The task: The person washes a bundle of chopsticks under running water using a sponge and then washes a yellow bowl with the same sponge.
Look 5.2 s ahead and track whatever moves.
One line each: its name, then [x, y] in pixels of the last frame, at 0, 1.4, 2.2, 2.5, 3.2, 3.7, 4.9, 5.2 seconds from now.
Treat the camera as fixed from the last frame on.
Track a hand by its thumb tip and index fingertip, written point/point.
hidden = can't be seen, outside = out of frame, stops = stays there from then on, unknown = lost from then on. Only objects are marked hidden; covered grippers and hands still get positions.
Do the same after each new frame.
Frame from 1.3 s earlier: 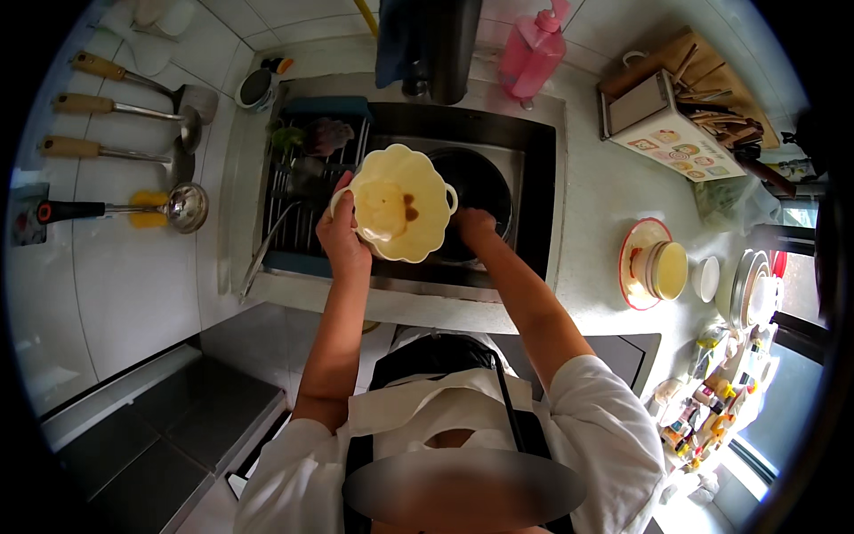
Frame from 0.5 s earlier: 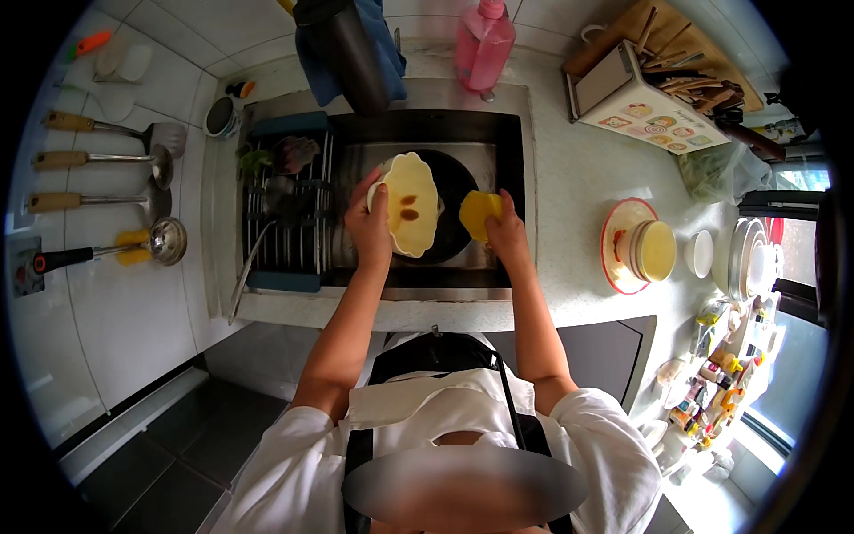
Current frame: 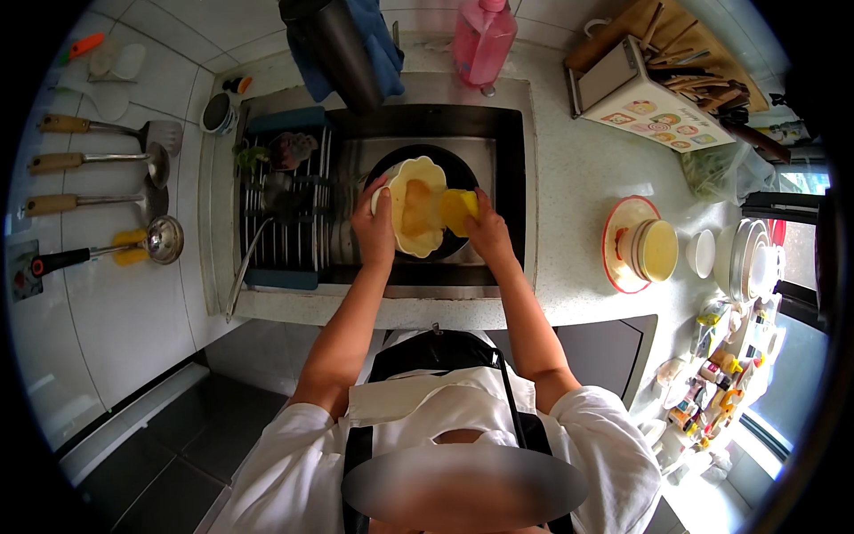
pale yellow scalloped bowl with handles: [415, 207] [346, 182] [293, 134] [327, 155] [411, 205] stops
yellow and pink sponge: [459, 211] [338, 221] [396, 216] [413, 214] [438, 213] [425, 218] [407, 238] [439, 212]
left hand: [387, 190]/[387, 180] [290, 197]/[295, 181] [301, 147]/[300, 142] [297, 153]/[297, 142] [377, 192]/[380, 180] [366, 187]/[376, 178] [364, 199]/[375, 189] [369, 198]/[380, 188]
right hand: [472, 217]/[480, 190] [351, 223]/[329, 217] [422, 222]/[400, 206] [438, 220]/[419, 205] [464, 226]/[448, 204] [437, 229]/[420, 215] [410, 243]/[402, 237] [439, 220]/[436, 214]

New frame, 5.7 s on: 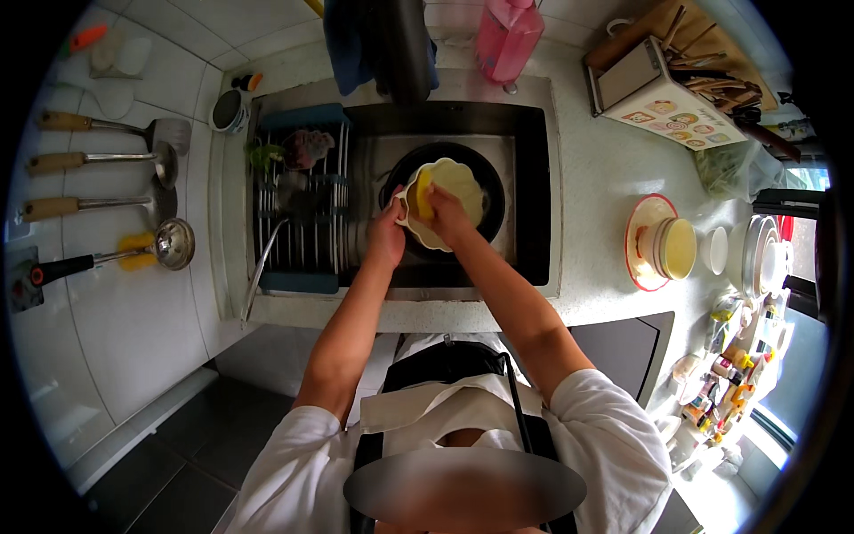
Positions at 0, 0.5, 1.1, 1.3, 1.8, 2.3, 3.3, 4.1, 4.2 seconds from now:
yellow and pink sponge: [426, 195] [415, 186] [421, 184] [441, 188] [423, 195] [427, 242] [412, 225] [431, 173] [428, 174]
left hand: [394, 196]/[402, 188] [394, 205]/[403, 195] [405, 208]/[408, 197] [396, 207]/[405, 196] [383, 200]/[404, 191] [381, 195]/[399, 192] [386, 199]/[397, 207] [407, 210]/[400, 220] [408, 208]/[402, 220]
right hand: [427, 194]/[420, 191] [412, 196]/[415, 182] [424, 187]/[429, 178] [436, 199]/[439, 195] [433, 203]/[434, 181] [433, 242]/[424, 231] [428, 232]/[410, 217] [420, 182]/[428, 177] [429, 179]/[432, 175]

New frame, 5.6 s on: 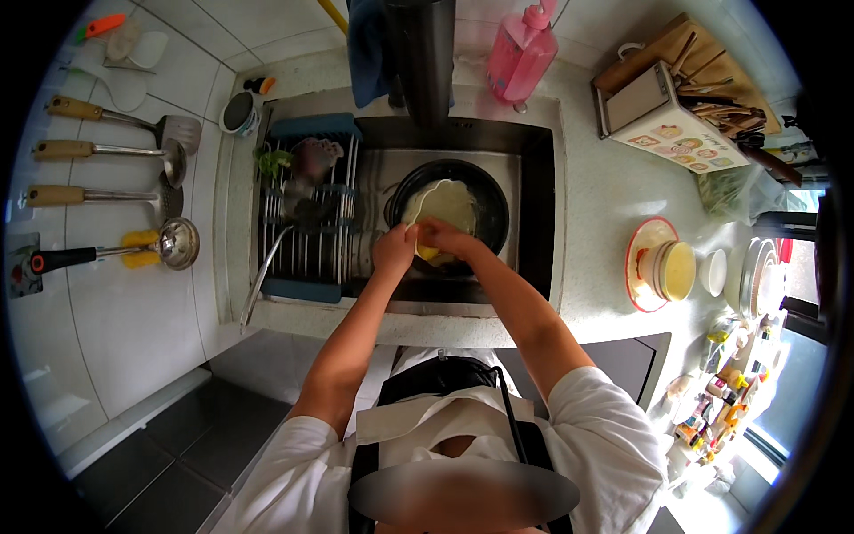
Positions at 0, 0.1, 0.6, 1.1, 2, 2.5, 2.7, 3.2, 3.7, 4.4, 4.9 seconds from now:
yellow and pink sponge: [427, 248] [427, 250] [457, 216] [451, 242] [449, 233] [449, 235] [446, 241] [447, 234] [449, 227] [401, 231] [445, 218]
left hand: [415, 227]/[407, 236] [417, 226]/[408, 238] [430, 224]/[419, 233] [447, 215]/[435, 196] [426, 211]/[420, 200] [430, 210]/[436, 206] [442, 222]/[447, 214] [432, 201]/[441, 202] [395, 203]/[405, 193] [372, 212]/[390, 196] [382, 204]/[398, 189]
right hand: [415, 235]/[415, 229] [417, 248]/[416, 237] [450, 230]/[453, 220] [450, 228]/[462, 223] [452, 226]/[462, 224] [452, 227]/[462, 226] [450, 226]/[459, 227] [441, 234]/[443, 232] [454, 224]/[458, 221] [407, 232]/[404, 220] [448, 222]/[452, 217]

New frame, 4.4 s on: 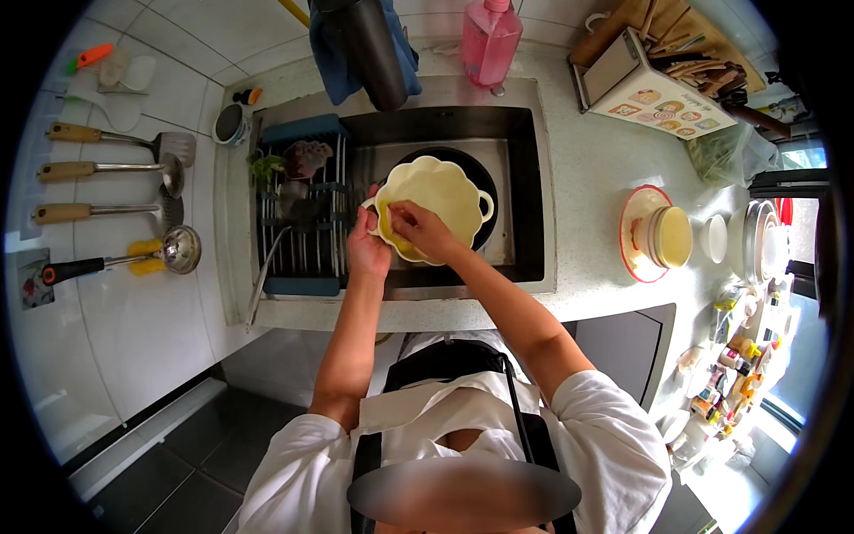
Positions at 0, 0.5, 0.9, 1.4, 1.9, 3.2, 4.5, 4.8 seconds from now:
yellow and pink sponge: [391, 220] [434, 205] [431, 204] [414, 172] [441, 158] [445, 159] [455, 221] [456, 231]
left hand: [360, 205]/[377, 188] [368, 196]/[384, 181] [388, 190]/[397, 176] [383, 193]/[396, 180] [382, 192]/[394, 186] [371, 193]/[383, 197] [420, 207]/[418, 186] [409, 198]/[407, 179]
right hand: [396, 221]/[393, 210] [437, 209]/[441, 203] [432, 204]/[438, 198] [417, 192]/[419, 162] [442, 169]/[445, 148] [439, 168]/[455, 154] [431, 231]/[434, 229] [444, 230]/[455, 221]

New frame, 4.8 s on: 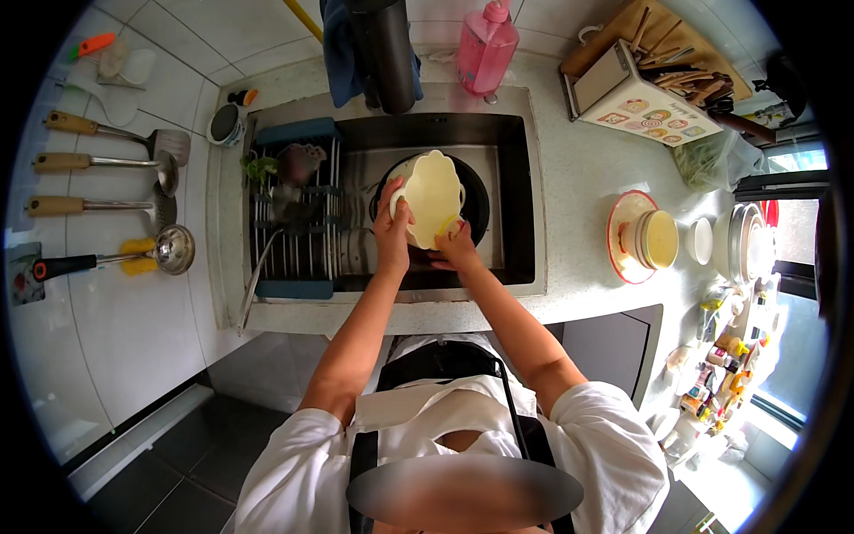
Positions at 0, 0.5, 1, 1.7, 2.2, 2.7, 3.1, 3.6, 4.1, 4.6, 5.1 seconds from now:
pale yellow scalloped bowl with handles: [430, 199] [430, 207] [427, 206] [420, 211] [421, 208] [415, 209] [422, 208] stops
yellow and pink sponge: [448, 235] [452, 226] [433, 209] [434, 202] [405, 197] [433, 201] [405, 199] [428, 242] [421, 180] [412, 189] [432, 200]
left hand: [405, 202]/[403, 183] [403, 202]/[402, 187] [387, 198]/[393, 190] [391, 213]/[391, 222] [390, 214]/[389, 219] [393, 217]/[391, 224] [392, 212]/[395, 222] [392, 211]/[397, 229] [394, 216]/[398, 229] [397, 222]/[397, 231] [400, 222]/[401, 233]
right hand: [436, 234]/[447, 226] [446, 240]/[461, 215] [438, 217]/[439, 201] [426, 204]/[432, 194] [407, 195]/[409, 187] [440, 180]/[437, 182] [409, 194]/[409, 194] [432, 244]/[429, 237] [423, 183]/[428, 175] [409, 195]/[415, 189] [446, 214]/[452, 207]

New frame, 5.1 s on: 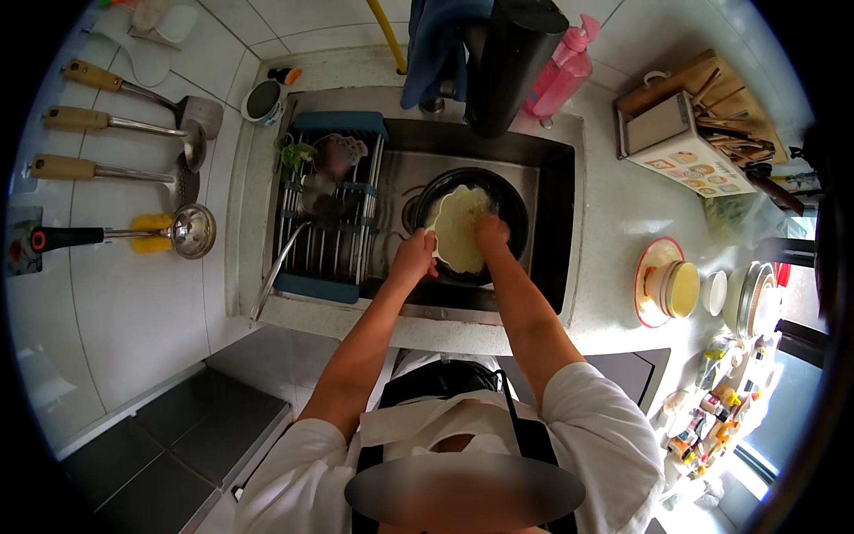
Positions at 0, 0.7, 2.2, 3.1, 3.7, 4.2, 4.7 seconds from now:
pale yellow scalloped bowl with handles: [459, 228] [456, 226] [469, 244] [429, 231] [407, 251] [430, 235] [453, 259]
yellow and pink sponge: [468, 215] [496, 238] hidden hidden hidden [508, 206] [463, 223]
left hand: [434, 234]/[431, 244] [439, 226]/[431, 234] [444, 294]/[445, 294] [396, 279]/[390, 251] [366, 270]/[368, 259] [406, 241]/[407, 236] [449, 245]/[446, 240]
right hand: [475, 228]/[481, 222] [509, 229]/[501, 225] [518, 223]/[501, 216] [499, 233]/[488, 217] [469, 207]/[491, 201] [517, 210]/[530, 177] [472, 244]/[466, 208]

